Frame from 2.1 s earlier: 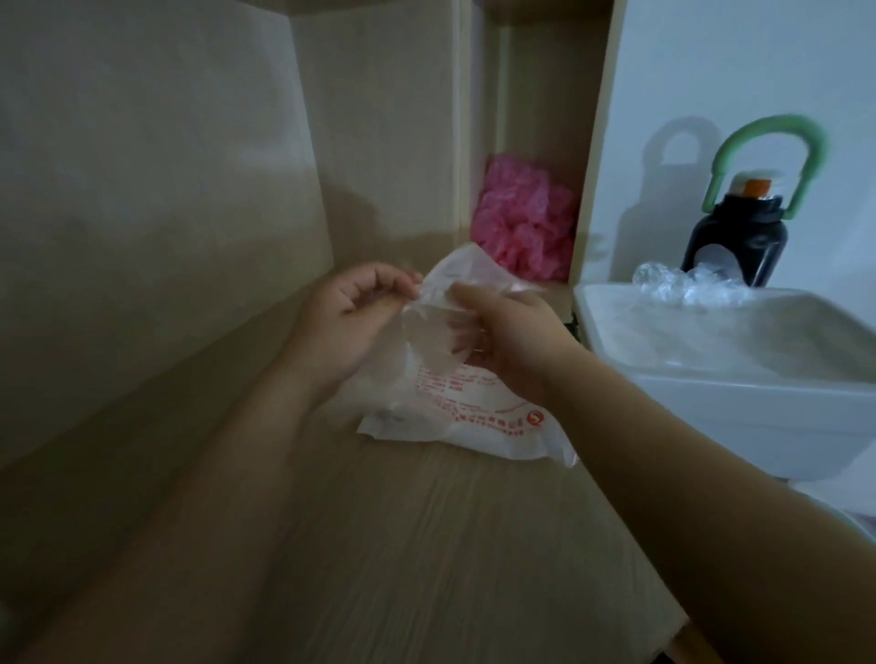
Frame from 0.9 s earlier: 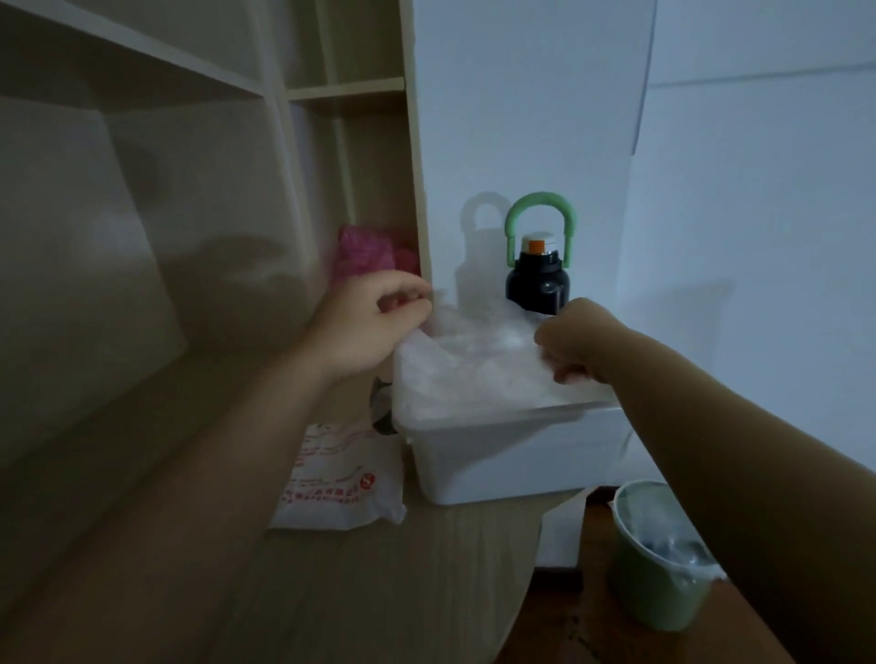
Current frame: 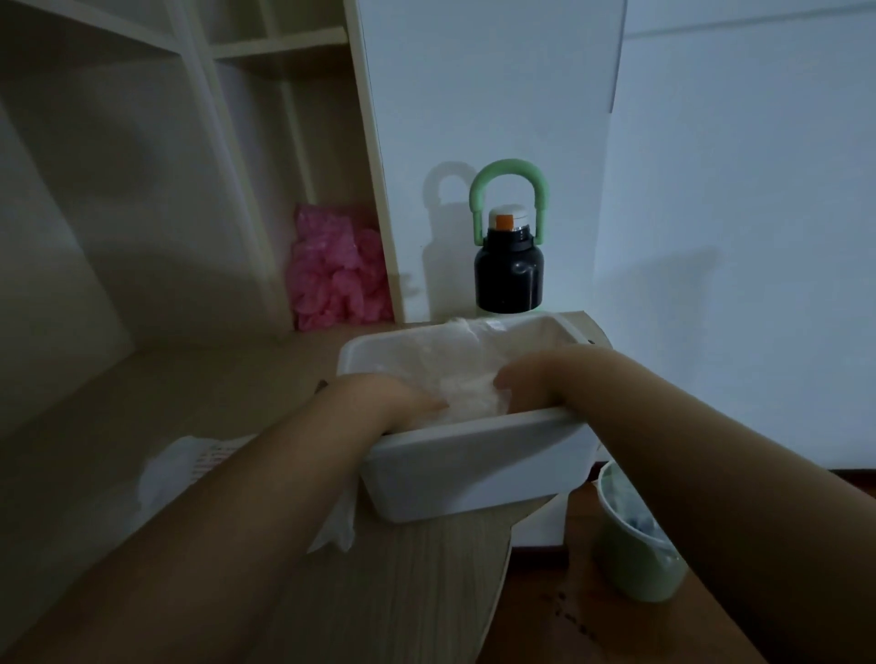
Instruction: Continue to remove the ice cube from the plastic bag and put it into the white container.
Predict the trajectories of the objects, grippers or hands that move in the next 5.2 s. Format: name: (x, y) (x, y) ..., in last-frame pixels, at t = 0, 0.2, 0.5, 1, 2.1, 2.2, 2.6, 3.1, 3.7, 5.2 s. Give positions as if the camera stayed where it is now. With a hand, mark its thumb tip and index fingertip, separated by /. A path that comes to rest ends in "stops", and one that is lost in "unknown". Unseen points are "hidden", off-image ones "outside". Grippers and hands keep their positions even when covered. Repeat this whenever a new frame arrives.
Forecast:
white plastic bag with red print: (212, 463) (212, 463) (212, 463) (281, 478) (276, 473) (304, 472) (303, 489) (307, 486) (265, 540) (265, 540)
clear plastic glove: hidden hidden hidden (162, 491) (154, 498) (153, 488) (124, 511) (122, 505) outside (468, 374)
left hand: (445, 419)/(421, 399) (451, 388)/(447, 366) (309, 349)/(320, 326) (142, 534)/(148, 500) (137, 515)/(125, 525) (118, 513)/(107, 522) (46, 463)/(51, 468) (108, 460)/(112, 466) (35, 382)/(49, 370) (441, 377)/(445, 333)
right hand: (501, 419)/(500, 397) (490, 400)/(495, 367) (338, 343)/(353, 338) (164, 534)/(204, 474) (224, 477)/(227, 505) (232, 463)/(238, 485) (215, 484)/(214, 522) (202, 474)/(211, 491) (23, 365)/(146, 307) (560, 338)/(569, 297)

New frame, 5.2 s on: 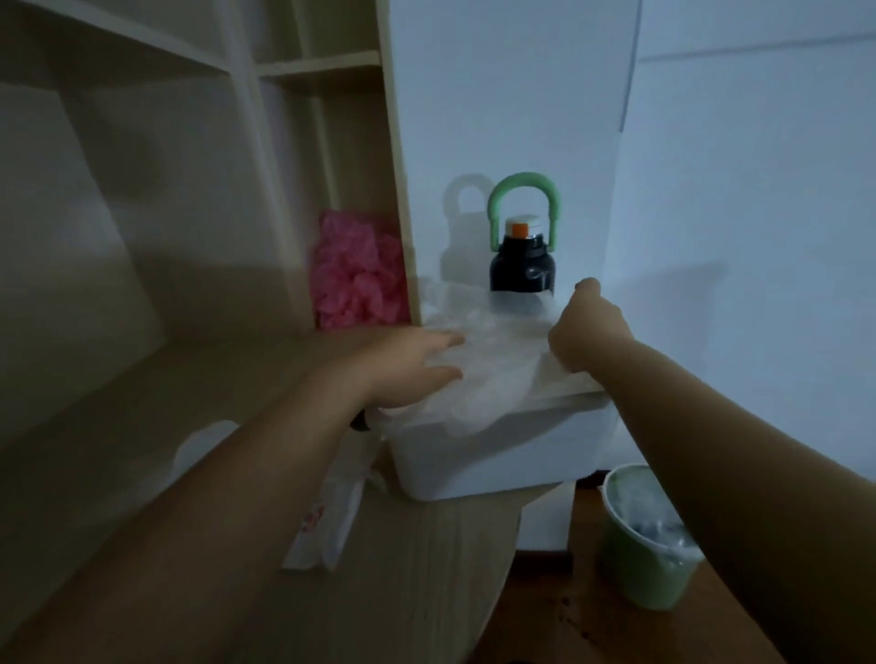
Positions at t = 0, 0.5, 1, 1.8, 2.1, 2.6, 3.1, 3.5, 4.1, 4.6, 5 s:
clear plastic glove: (486, 363) (483, 375) (488, 374) (472, 374) hidden hidden hidden hidden hidden hidden hidden
clear plastic glove: hidden hidden hidden (339, 451) (337, 466) (247, 338) (280, 298) (366, 286) (443, 333) (506, 350) (502, 362)
left hand: (461, 366)/(464, 328) (457, 377)/(452, 373) (443, 405)/(471, 393) (325, 451)/(318, 389) (334, 468)/(335, 437) (233, 332)/(253, 331) (260, 295)/(272, 303) (373, 323)/(376, 330) (410, 300)/(410, 294) (486, 323)/(492, 307) (481, 356)/(458, 381)
right hand: (570, 334)/(579, 298) (509, 403)/(492, 359) (511, 412)/(504, 377) (309, 364)/(316, 344) (319, 356)/(326, 338) (326, 315)/(346, 301) (321, 302)/(322, 312) (418, 277)/(427, 285) (464, 279)/(463, 278) (553, 363)/(576, 366) (512, 325)/(523, 321)

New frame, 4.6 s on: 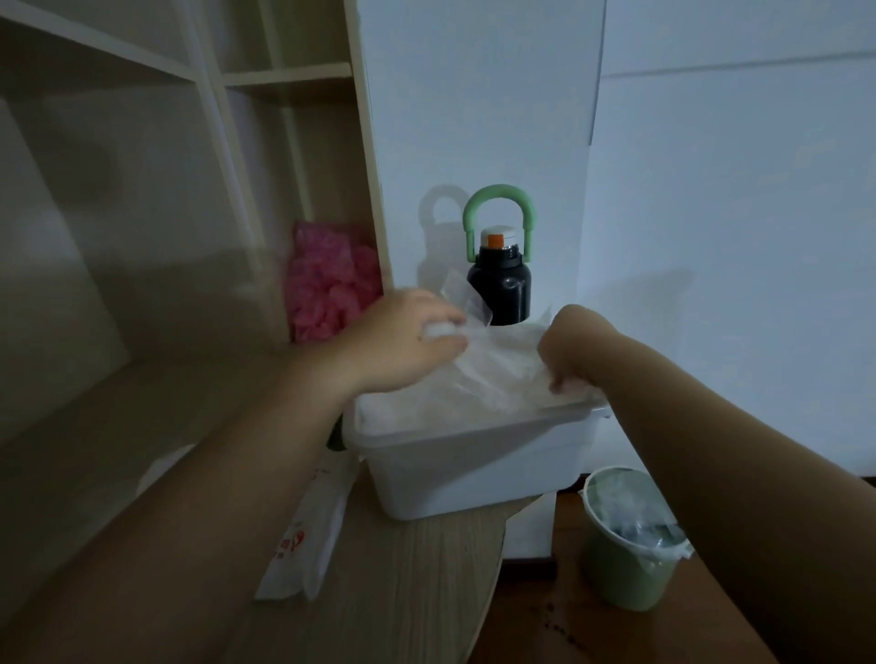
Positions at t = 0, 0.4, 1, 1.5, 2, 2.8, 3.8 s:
white plastic bag with red print: (301, 534) (301, 534) (301, 534) (301, 534) (283, 481) (330, 476) (300, 482)
clear plastic glove: (486, 363) (482, 375) (464, 377) (464, 377) hidden hidden hidden
clear plastic glove: hidden hidden hidden hidden (133, 506) (176, 488) (149, 511)
left hand: (466, 336)/(471, 320) (461, 370)/(439, 395) (447, 393)/(440, 374) (181, 409)/(195, 398) (144, 528)/(142, 508) (189, 521)/(194, 519) (120, 479)/(115, 482)
right hand: (532, 374)/(555, 376) (491, 337)/(502, 333) (476, 377)/(481, 344) (218, 400)/(235, 406) (187, 507)/(209, 522) (240, 461)/(242, 493) (164, 534)/(229, 439)

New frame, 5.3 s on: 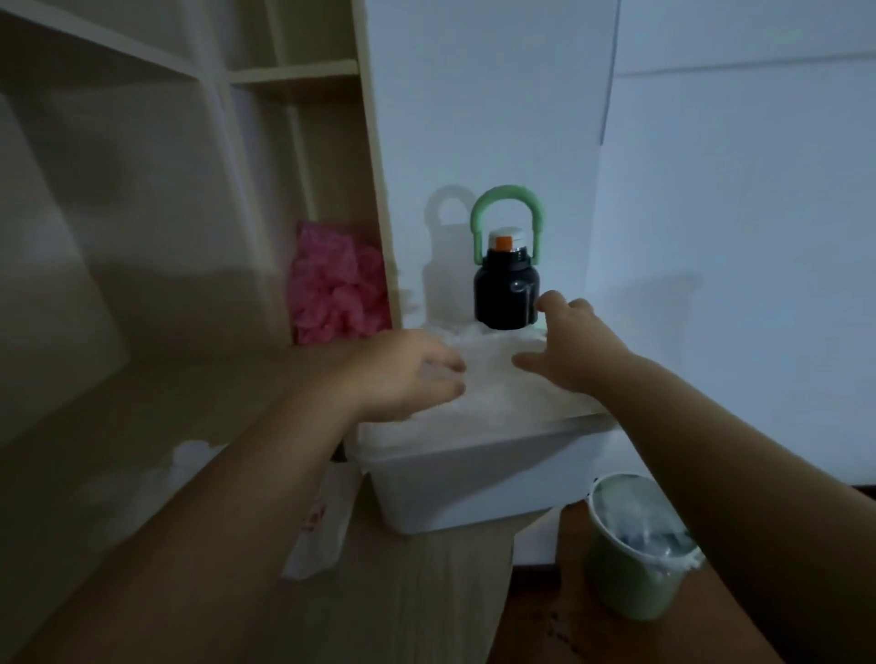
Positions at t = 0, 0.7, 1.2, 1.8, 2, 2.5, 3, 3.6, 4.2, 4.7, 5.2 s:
white plastic bag with red print: (322, 520) (322, 520) (322, 520) (237, 495) (246, 488) (259, 480) (274, 475) (286, 468) (295, 500) stops
clear plastic glove: (486, 383) (417, 407) (417, 407) hidden hidden hidden hidden hidden hidden hidden hidden
clear plastic glove: hidden hidden (147, 504) (179, 515) (178, 508) (172, 505) (140, 510) (153, 523) (111, 479) (206, 423) (431, 380)
left hand: (462, 375)/(469, 358) (374, 356)/(372, 344) (196, 545)/(194, 504) (149, 541)/(154, 541) (146, 535)/(158, 511) (164, 548)/(172, 551) (187, 545)/(199, 512) (98, 517)/(95, 526) (104, 412)/(79, 393) (237, 407)/(235, 383) (348, 291)/(346, 260)
right hand: (510, 356)/(535, 305) (395, 335)/(411, 326) (210, 535)/(236, 471) (255, 481)/(254, 523) (260, 476)/(258, 521) (251, 481)/(245, 498) (250, 485)/(253, 517) (252, 484)/(254, 514) (147, 386)/(167, 396) (280, 331)/(278, 302) (497, 355)/(491, 308)

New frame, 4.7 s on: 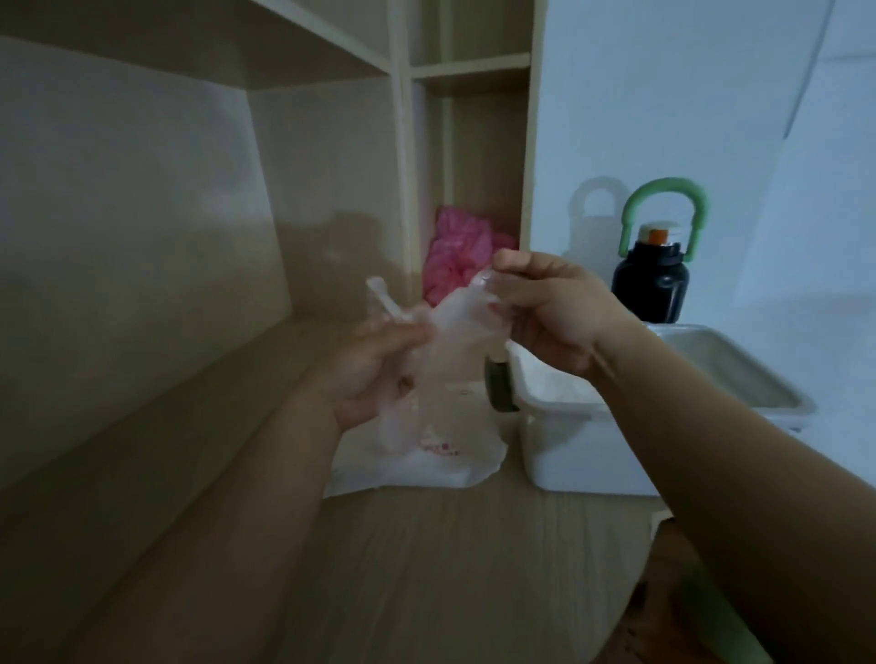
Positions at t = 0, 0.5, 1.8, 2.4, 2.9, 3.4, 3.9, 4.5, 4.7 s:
white plastic bag with red print: (431, 449) (431, 449) (431, 449) (445, 420) (443, 414) (445, 418) (444, 418) (433, 420) (432, 419)
clear plastic glove: (438, 349) (592, 353) (588, 369) (588, 369) hidden hidden hidden hidden hidden
clear plastic glove: hidden hidden hidden (343, 420) (361, 418) (337, 423) (341, 418) (334, 417) (341, 422)
left hand: (448, 344)/(437, 327) (533, 262)/(532, 235) (559, 329)/(563, 310) (355, 457)/(340, 425) (342, 434)/(342, 424) (373, 443)/(363, 447) (337, 431)/(340, 436) (343, 437)/(336, 426) (326, 422)/(328, 421)
right hand: (484, 288)/(493, 262) (658, 340)/(652, 296) (589, 333)/(595, 306) (382, 438)/(386, 429) (409, 414)/(398, 418) (407, 424)/(402, 442) (392, 431)/(404, 402) (371, 448)/(387, 419) (373, 445)/(390, 419)

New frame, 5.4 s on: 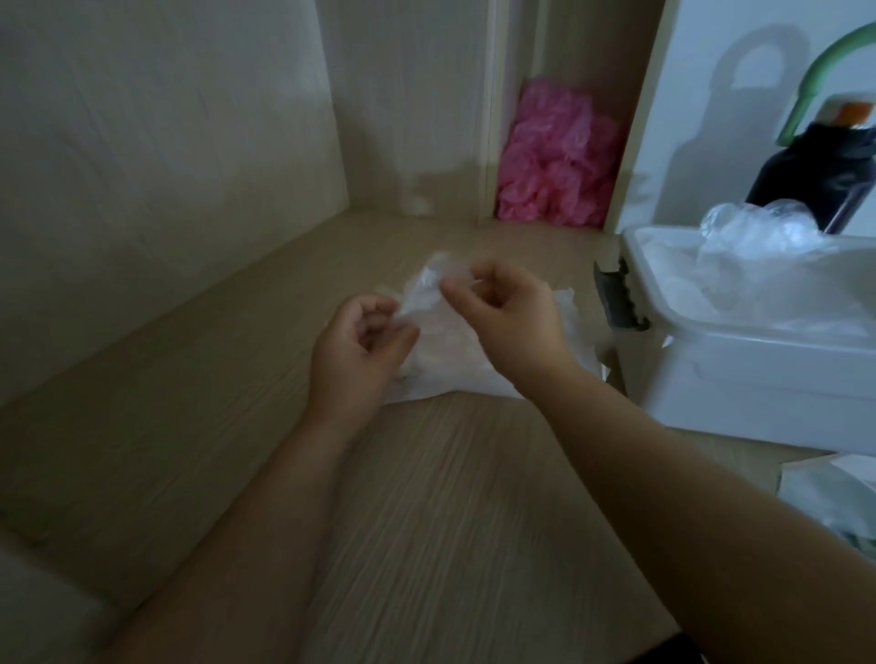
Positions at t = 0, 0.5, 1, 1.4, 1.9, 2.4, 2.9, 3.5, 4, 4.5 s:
clear plastic glove: (431, 322) (455, 292) (491, 265) (575, 240) (806, 184) (854, 218) (812, 230) (785, 291) (812, 290) (812, 290)
clear plastic glove: hidden hidden hidden hidden (492, 417) (492, 417) (492, 417) (492, 417) (492, 417) (441, 373)
left hand: (414, 324)/(401, 309) (447, 233)/(423, 197) (487, 216)/(498, 227) (601, 138)/(591, 194) (855, 79)/(798, 133) (819, 74)/(841, 65) (779, 140)/(775, 144) (692, 309)/(702, 316) (659, 198)/(658, 183) (432, 346)/(426, 331)
right hand: (439, 280)/(451, 271) (486, 233)/(464, 204) (575, 155)/(585, 125) (648, 125)/(651, 48) outside outside outside (802, 345)/(796, 314) (734, 197)/(734, 199) (455, 334)/(490, 270)

